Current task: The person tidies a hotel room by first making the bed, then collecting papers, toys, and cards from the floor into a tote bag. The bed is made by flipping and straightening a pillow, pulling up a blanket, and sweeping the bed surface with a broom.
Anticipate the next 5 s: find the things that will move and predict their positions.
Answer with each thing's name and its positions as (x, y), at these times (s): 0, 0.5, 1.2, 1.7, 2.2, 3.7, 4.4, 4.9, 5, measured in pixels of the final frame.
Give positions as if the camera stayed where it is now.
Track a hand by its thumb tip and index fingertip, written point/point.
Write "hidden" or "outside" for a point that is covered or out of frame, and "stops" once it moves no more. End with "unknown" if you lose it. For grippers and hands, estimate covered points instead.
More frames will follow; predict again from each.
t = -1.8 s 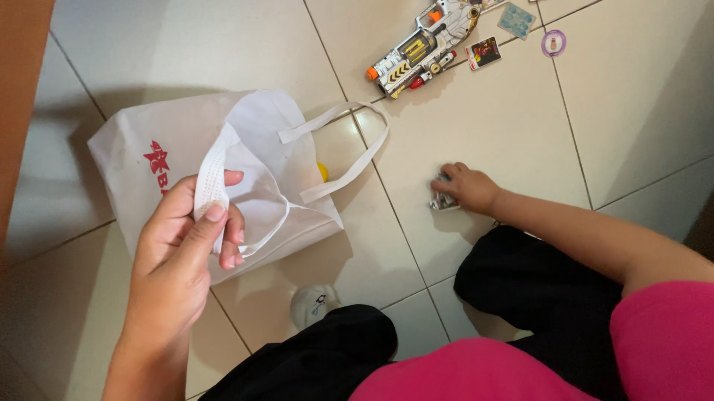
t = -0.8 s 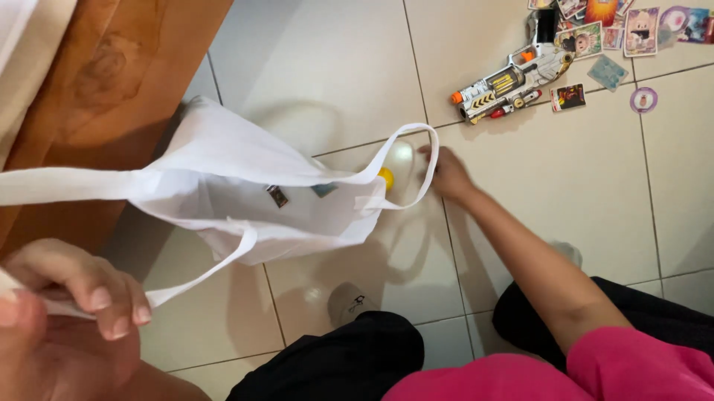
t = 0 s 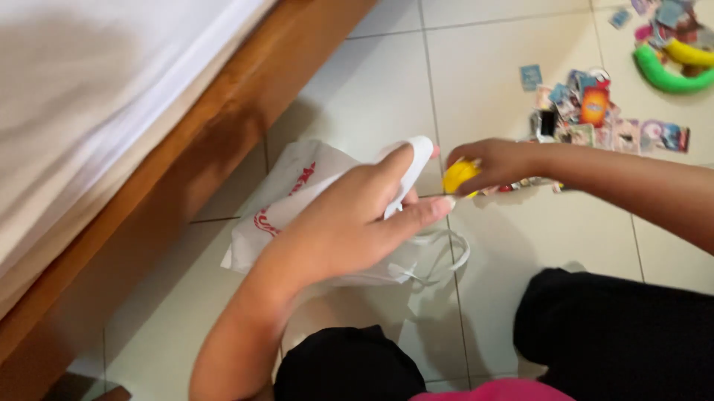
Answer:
white tote bag with red logo: (307, 200) (338, 288) (310, 216) (302, 269) (199, 288) (362, 208) (327, 227) (310, 207) (312, 204)
small yellow toy: (460, 176) (348, 240) (309, 208) (309, 208) hidden hidden hidden hidden hidden
white toy gun: (522, 184) (522, 184) (435, 185) (460, 190) (407, 232) hidden hidden hidden hidden
bunch of cards with orange-backed card: (591, 111) (591, 111) (591, 111) (591, 111) (591, 111) (591, 111) outside (580, 19) (565, 37)
left hand: (446, 210)/(426, 165) (390, 189)/(361, 143) (228, 231)/(241, 195) (254, 231)/(268, 191) (332, 236)/(330, 179) (361, 221)/(348, 182) (355, 218)/(333, 189) stops
right hand: (459, 194)/(449, 171) (331, 224)/(329, 231) (475, 189)/(445, 151) (488, 197)/(472, 163) (433, 230)/(432, 218) (530, 152)/(541, 146) (444, 118)/(452, 102) (406, 137)/(408, 110) (400, 136)/(400, 109)

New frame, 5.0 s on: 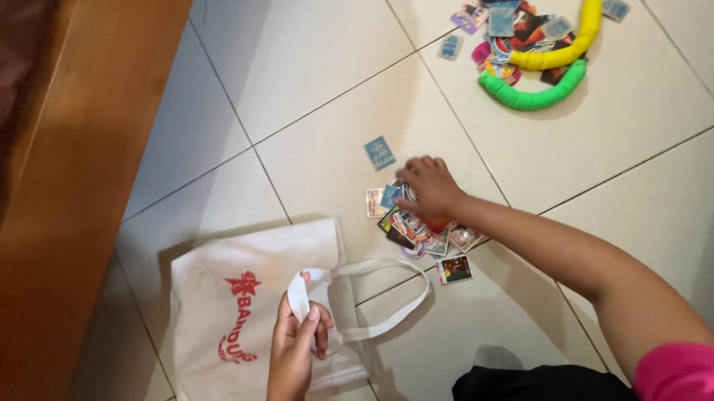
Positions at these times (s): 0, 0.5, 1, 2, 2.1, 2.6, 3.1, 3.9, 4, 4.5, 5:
white tote bag with red logo: (259, 312) (259, 299) (256, 304) (271, 286) (271, 286) (271, 286) (284, 231) (290, 245) (282, 243) (250, 254) (258, 254)
bunch of cards with orange-backed card: (415, 221) (437, 208) (444, 202) (456, 232) (454, 231) (462, 240) (515, 192) (513, 216) (508, 222) (396, 225) (351, 236)
purple round disc: hidden hidden hidden hidden hidden hidden hidden hidden hidden (441, 219) (418, 222)
left hand: (315, 309)/(307, 277) (305, 316)/(293, 288) (362, 257)/(334, 225) (448, 257)/(432, 247) (448, 253)/(434, 242) (446, 247)/(434, 229) (402, 254)/(406, 231) (398, 239)/(398, 231) (386, 237)/(382, 233) (340, 304)/(336, 245) (287, 318)/(279, 256)
right hand: (397, 199)/(397, 170) (380, 225)/(370, 201) (487, 193)/(503, 172) (451, 235)/(447, 186) (454, 236)/(449, 190) (463, 224)/(469, 204) (531, 181)/(525, 178) (523, 198)/(512, 196) (514, 206)/(506, 204) (388, 197)/(392, 199) (418, 194)/(417, 189)

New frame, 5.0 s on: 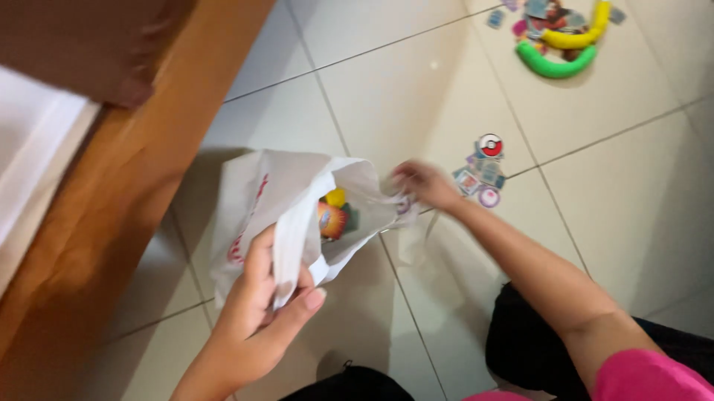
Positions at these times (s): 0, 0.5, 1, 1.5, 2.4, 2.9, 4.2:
white tote bag with red logo: (296, 221) (328, 213) (321, 212) (291, 217) (321, 213) (335, 220) (340, 242)
small bunch of cards with Poke Ball disc: (482, 167) (491, 179) (489, 192) (472, 188) (485, 199) (394, 194) (358, 234)
purple round disc: (404, 205) (404, 205) (404, 205) (404, 205) (404, 205) hidden (480, 139)
left hand: (317, 293)/(299, 229) (302, 297)/(297, 231) (275, 284)/(246, 215) (177, 305)/(145, 220) (268, 281)/(244, 205) (308, 272)/(278, 192) (317, 304)/(284, 217)
right hand: (399, 180)/(396, 175) (469, 181)/(501, 154) (463, 203)/(515, 186) (465, 220)/(476, 162) (481, 209)/(487, 179) (384, 196)/(392, 159) (478, 146)/(493, 127)

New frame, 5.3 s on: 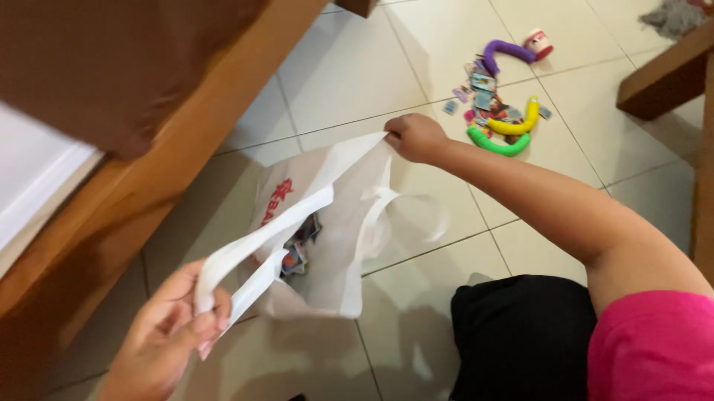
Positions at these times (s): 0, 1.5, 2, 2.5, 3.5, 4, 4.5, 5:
white tote bag with red logo: (318, 228) (439, 134) (406, 130) (434, 105) (438, 79) (453, 43) (420, 79) (359, 150)
green and yellow pop tubes: (505, 136) (517, 145) (471, 126) (420, 105) (420, 105) (420, 105) hidden hidden
bunch of cards with black-bordered blue card: (482, 98) (482, 98) (482, 98) (482, 98) (482, 98) (482, 98) (487, 43) (485, 41)
left hand: (210, 314)/(224, 261) (438, 84)/(436, 63) (434, 134)/(433, 95) (393, 93)/(391, 49) (405, 88)/(394, 34) (467, 50)/(442, 24) (463, 41)/(431, 10) (402, 88)/(383, 72)
right hand: (388, 143)/(389, 140) (473, 185)/(472, 157) (360, 194)/(344, 189) (434, 175)/(425, 140) (514, 170)/(506, 193) (482, 109)/(496, 104) (488, 127)/(495, 129) (473, 110)/(478, 108)

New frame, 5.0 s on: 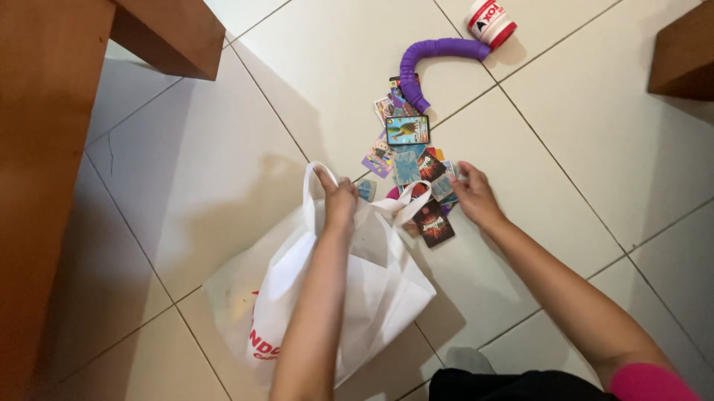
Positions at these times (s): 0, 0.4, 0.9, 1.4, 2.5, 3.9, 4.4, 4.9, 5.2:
white tote bag with red logo: (312, 290) (314, 299) (310, 292) (297, 270) (298, 252) (302, 244) (340, 233) (363, 226) (366, 237)
bunch of cards with black-bordered blue card: (413, 165) (387, 152) (386, 137) (416, 171) (473, 167) (451, 159) (428, 197) (408, 227) (408, 227)
small bunch of blue and purple cards: hidden hidden hidden hidden hidden (443, 153) (443, 153) (443, 153) (455, 182)
left hand: (348, 182)/(320, 166) (377, 194)/(366, 179) (362, 226)/(352, 212) (369, 228)/(360, 207) (415, 215)/(409, 199) (416, 206)/(418, 196) (319, 238)/(320, 226) (366, 284)/(359, 227) (339, 281)/(330, 220)
right hand: (455, 176)/(464, 163) (386, 143)/(386, 117) (363, 126)/(371, 93) (395, 198)/(391, 168) (475, 173)/(485, 167) (447, 175)/(446, 162) (435, 202)/(426, 189) (378, 213)/(368, 197) (443, 176)/(459, 154)

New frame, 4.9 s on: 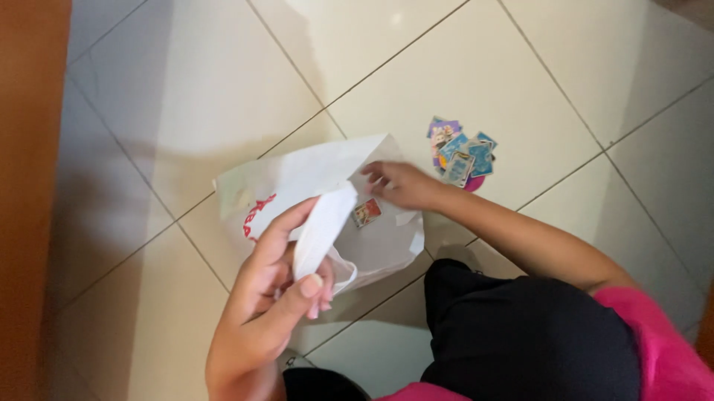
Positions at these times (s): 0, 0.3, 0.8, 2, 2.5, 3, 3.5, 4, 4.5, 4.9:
white tote bag with red logo: (324, 212) (329, 224) (325, 223) (332, 233) (323, 230) (327, 227) (326, 218) (322, 226) (316, 257) (295, 261)
small bunch of blue and purple cards: (461, 154) (455, 155) (434, 157) (346, 231) stops
pink cartoon character card: hidden hidden hidden (435, 126) (431, 127) (439, 133) (452, 130) (457, 135) (389, 188) hidden
left hand: (319, 281)/(324, 211) (288, 278)/(293, 203) (297, 269)/(305, 199) (282, 285)/(274, 190) (278, 270)/(272, 184) (285, 270)/(282, 181) (286, 263)/(284, 172) (279, 262)/(283, 171) (308, 263)/(319, 158) (175, 334)/(195, 220)
right hand: (373, 188)/(364, 171) (452, 145)/(473, 121) (436, 191)/(459, 150) (435, 130)/(434, 97) (438, 148)/(436, 109) (444, 145)/(441, 119) (455, 144)/(457, 133) (459, 145)/(461, 136) (409, 224)/(394, 194) (405, 227)/(394, 220)

